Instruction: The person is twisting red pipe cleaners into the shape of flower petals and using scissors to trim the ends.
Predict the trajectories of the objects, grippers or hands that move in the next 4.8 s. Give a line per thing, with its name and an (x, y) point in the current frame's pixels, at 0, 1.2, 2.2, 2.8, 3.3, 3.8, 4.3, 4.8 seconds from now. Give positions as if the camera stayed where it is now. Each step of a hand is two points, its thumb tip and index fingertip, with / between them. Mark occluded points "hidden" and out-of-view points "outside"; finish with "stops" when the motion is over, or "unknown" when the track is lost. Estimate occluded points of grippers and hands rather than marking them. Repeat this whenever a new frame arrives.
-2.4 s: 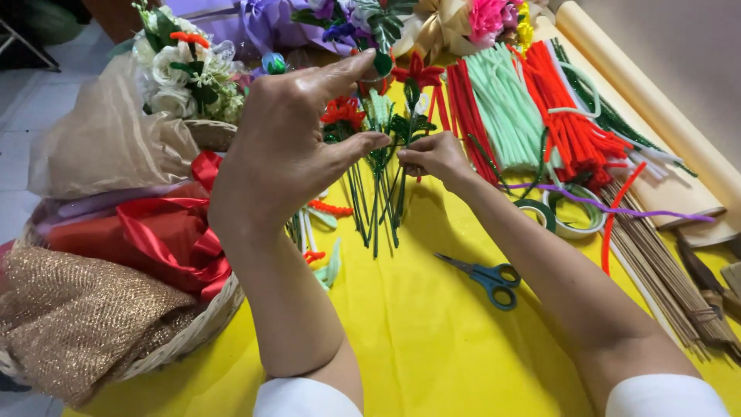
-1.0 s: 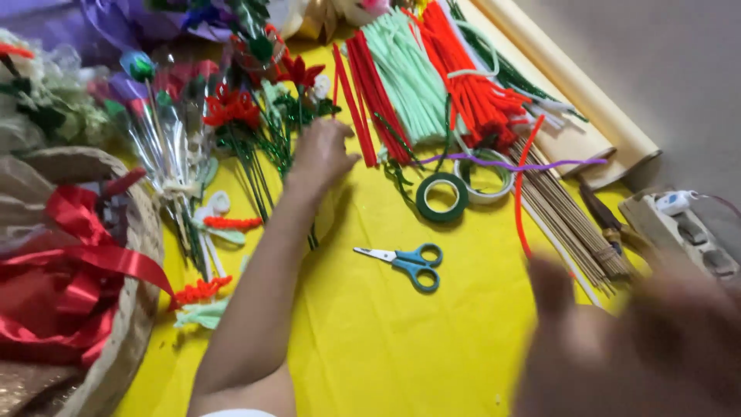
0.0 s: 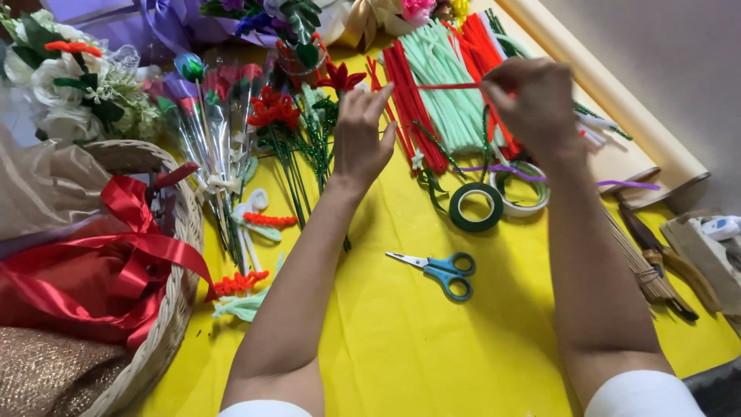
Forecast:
red pipe cleaner: (446, 87) (431, 37) (373, 39) (368, 41) (361, 44) (351, 39) (337, 39) (370, 17)
left hand: (396, 123)/(394, 83) (374, 53)/(387, 56) (344, 42)/(361, 39) (340, 44)/(355, 43) (331, 45)/(346, 44) (326, 43)/(339, 41) (313, 42)/(324, 43) (341, 68)/(380, 52)
right hand: (480, 86)/(476, 82) (491, 101)/(490, 90) (403, 170)/(406, 170) (401, 174)/(402, 174) (399, 174)/(405, 173) (402, 172)/(402, 168) (404, 160)/(400, 151) (398, 138)/(397, 135)

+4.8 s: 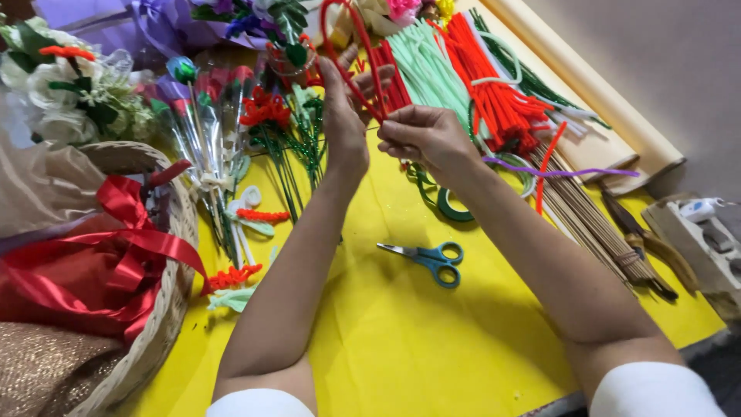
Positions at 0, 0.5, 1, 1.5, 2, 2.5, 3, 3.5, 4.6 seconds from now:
red pipe cleaner: (351, 17) (385, 122) (399, 119) (455, 163) (460, 174) (455, 175) (458, 174) (447, 182) (409, 131)
blue-handled scissors: (426, 257) (426, 257) (426, 257) (426, 257) (426, 257) (426, 257) (426, 257) (426, 257) (469, 228)
left hand: (325, 66)/(363, 51) (374, 148)/(397, 146) (404, 168)/(405, 167) (440, 209)/(448, 214) (447, 220)/(459, 224) (448, 217)/(457, 220) (445, 218)/(457, 224) (440, 209)/(449, 211) (416, 168)/(401, 164)
right hand: (383, 133)/(382, 131) (398, 184)/(402, 178) (404, 184)/(407, 177) (475, 125)/(456, 128) (483, 145)/(454, 132) (479, 135)/(456, 128) (494, 136)/(460, 127) (477, 124)/(452, 118) (475, 248)/(470, 233)

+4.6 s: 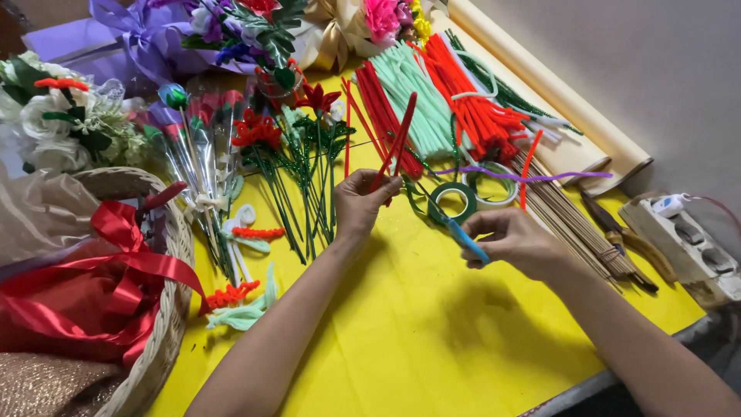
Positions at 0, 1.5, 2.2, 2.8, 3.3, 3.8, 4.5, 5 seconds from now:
red pipe cleaner: (396, 145) (409, 156) (422, 162) (433, 163) (444, 181) (428, 181) (425, 177) (420, 189)
blue-handled scissors: (459, 234) (451, 186) (463, 168) (460, 170) (459, 168) (452, 176) (449, 182) (444, 185)
left hand: (405, 180)/(390, 177) (409, 190)/(392, 191) (417, 197)/(398, 200) (412, 146)/(424, 128) (441, 189)/(443, 154) (441, 185)/(438, 175) (424, 179)/(437, 187) (430, 189)/(438, 191)
right hand: (465, 253)/(460, 239) (477, 179)/(440, 213) (496, 160)/(443, 197) (485, 170)/(447, 197) (474, 172)/(450, 198) (463, 179)/(448, 201) (458, 186)/(446, 207) (464, 181)/(440, 211)

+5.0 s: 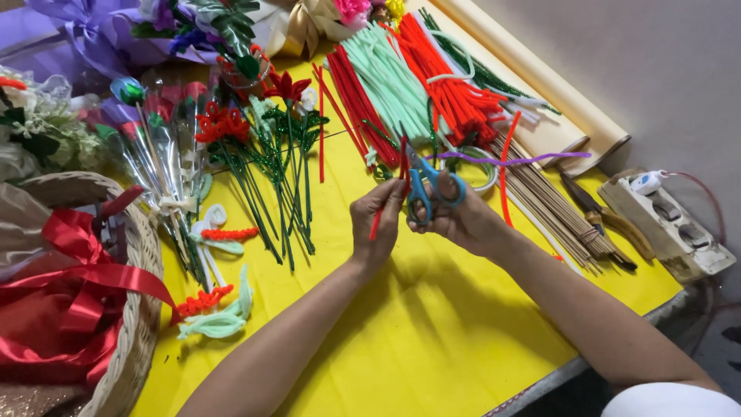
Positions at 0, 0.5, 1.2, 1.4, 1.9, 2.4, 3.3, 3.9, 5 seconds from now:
red pipe cleaner: (397, 180) (386, 178) (380, 166) (397, 170) (421, 139) (396, 151) (382, 143) (378, 143) (388, 155)
blue-handled scissors: (421, 174) (451, 159) (402, 242) stops
left hand: (406, 179)/(415, 181) (396, 174)/(404, 173) (389, 162)/(399, 163) (404, 170)/(410, 165) (340, 162)/(370, 131) (398, 179)/(398, 163) (387, 151)/(382, 137) (381, 148)/(375, 138) (392, 160)/(381, 147)
right hand: (442, 168)/(419, 201) (468, 162)/(443, 184) (412, 205)/(407, 184) (404, 173)/(405, 157) (423, 142)/(419, 139) (404, 123)/(399, 117) (385, 155)/(382, 134) (394, 152)/(383, 140) (399, 145)/(390, 136)

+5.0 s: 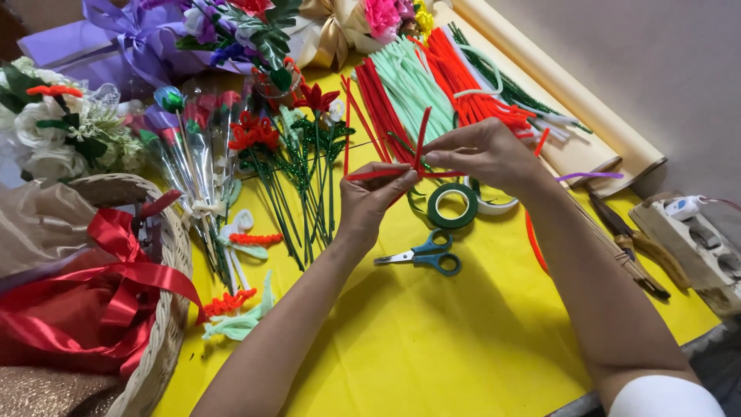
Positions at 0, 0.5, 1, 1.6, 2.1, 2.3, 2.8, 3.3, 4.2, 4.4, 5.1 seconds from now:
red pipe cleaner: (416, 170) (416, 169) (414, 165) (417, 168) (414, 162) (408, 162) (412, 162) (409, 158) (423, 180) (427, 190) (432, 172)
left hand: (420, 175)/(409, 162) (421, 178)/(412, 162) (414, 172)/(410, 161) (417, 174)/(415, 160) (411, 164)/(406, 157) (404, 161)/(399, 155) (414, 171)/(400, 152) (421, 179)/(408, 155) (426, 187)/(429, 171) (421, 177)/(424, 170) (425, 182)/(429, 179)
right hand: (428, 161)/(419, 151) (434, 181)/(420, 159) (432, 180)/(417, 156) (425, 178)/(414, 161) (423, 168)/(419, 159) (424, 158)/(414, 163) (422, 159)/(410, 145) (415, 166)/(413, 159) (425, 169)/(414, 162) (429, 156)/(418, 139) (438, 152)/(431, 140)

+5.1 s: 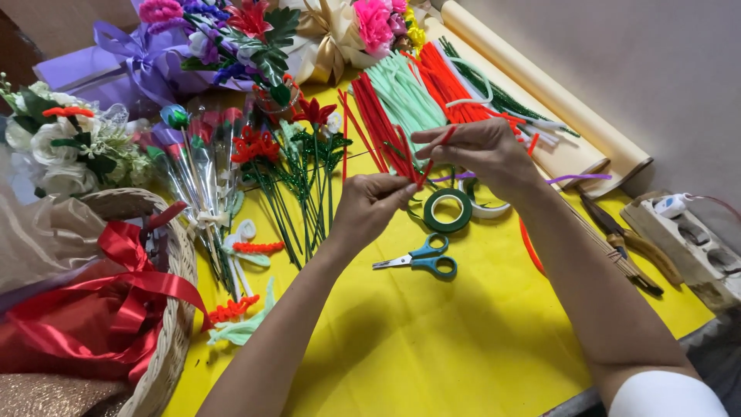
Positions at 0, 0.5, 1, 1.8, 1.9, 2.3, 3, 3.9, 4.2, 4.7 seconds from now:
red pipe cleaner: (424, 176) (429, 165) (409, 177) (421, 190) (409, 188) (404, 176) (402, 184) (388, 172) stops
left hand: (417, 187)/(422, 183) (420, 182)/(425, 174) (402, 174)/(406, 170) (391, 182)/(406, 176) (388, 176)/(398, 170) (391, 171)/(399, 165) (393, 166)/(398, 157) (371, 151)/(384, 142) (385, 157)/(375, 140) (379, 151)/(367, 143)
right hand: (429, 157)/(422, 147) (438, 147)/(442, 119) (417, 166)/(401, 167) (410, 178)/(401, 183) (403, 174)/(396, 179) (403, 167)/(399, 160) (404, 166)/(399, 162) (387, 185)/(382, 177) (400, 186)/(394, 179) (396, 184)/(389, 171)

